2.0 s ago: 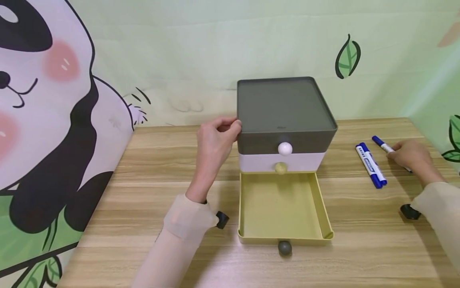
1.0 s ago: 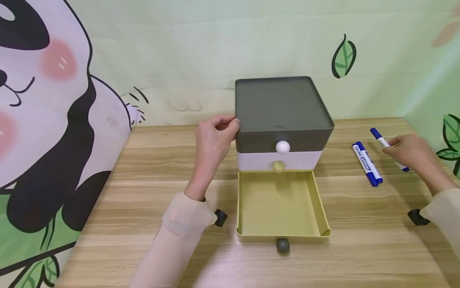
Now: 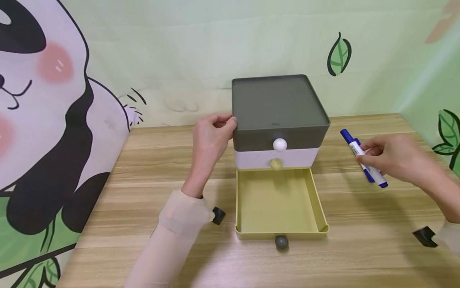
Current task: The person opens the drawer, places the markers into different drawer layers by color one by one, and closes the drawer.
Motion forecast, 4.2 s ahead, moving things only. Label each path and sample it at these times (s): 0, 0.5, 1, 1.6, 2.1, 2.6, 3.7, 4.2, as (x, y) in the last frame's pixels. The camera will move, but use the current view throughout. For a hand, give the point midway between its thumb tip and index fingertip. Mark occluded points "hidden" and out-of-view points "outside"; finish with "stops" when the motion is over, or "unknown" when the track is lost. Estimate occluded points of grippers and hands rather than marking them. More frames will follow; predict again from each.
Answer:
white marker with blue cap: (364, 158) (355, 169) (342, 183) (321, 194) (312, 198) (270, 206) stops
right hand: (346, 155) (335, 164) (321, 176) (302, 188) (294, 191) (296, 183) (340, 151) (352, 145)

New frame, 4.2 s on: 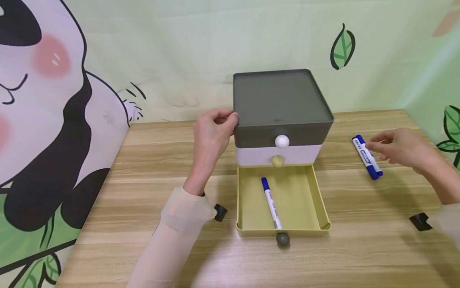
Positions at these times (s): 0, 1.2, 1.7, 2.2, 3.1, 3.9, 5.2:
white marker with blue cap: (364, 158) (364, 158) (364, 158) (359, 156) (359, 158) (362, 159) (355, 175)

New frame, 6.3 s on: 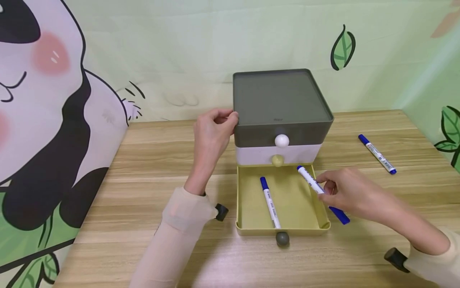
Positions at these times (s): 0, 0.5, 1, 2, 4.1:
white marker with blue cap: (323, 194) (309, 196) (302, 195) (288, 203) (288, 203)
right hand: (307, 188) (295, 189) (290, 186) (339, 150) unknown

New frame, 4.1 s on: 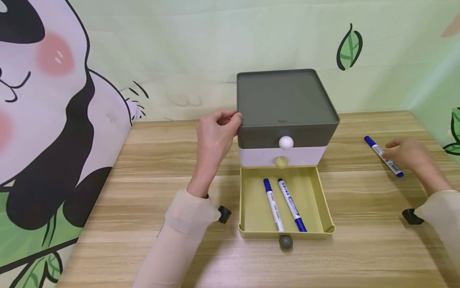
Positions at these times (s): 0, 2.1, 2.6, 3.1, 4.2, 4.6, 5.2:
white marker with blue cap: (384, 156) hidden hidden (385, 153) (384, 160) (376, 167) (366, 179)

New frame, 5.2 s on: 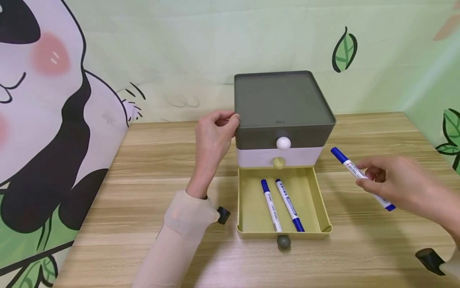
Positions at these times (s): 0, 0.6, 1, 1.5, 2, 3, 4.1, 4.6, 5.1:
white marker with blue cap: (362, 178) (347, 190) (339, 195) (326, 198) (316, 197) (295, 204) stops
right hand: (343, 174) (330, 184) (322, 188) (309, 190) (301, 190) (298, 206) (278, 238) (275, 235) (273, 233)

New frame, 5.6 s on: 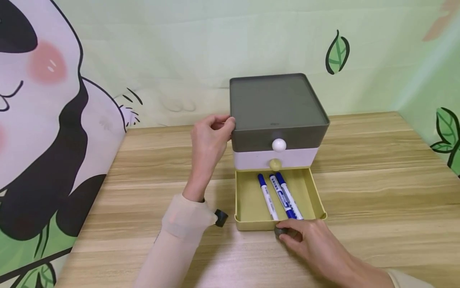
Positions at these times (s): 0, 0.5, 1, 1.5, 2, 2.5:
yellow-green drawer with gray knob: (279, 198) (277, 190) (276, 184) (274, 180) (272, 176) hidden
right hand: (271, 225) (270, 210) (268, 197) (267, 187) (265, 178) unknown

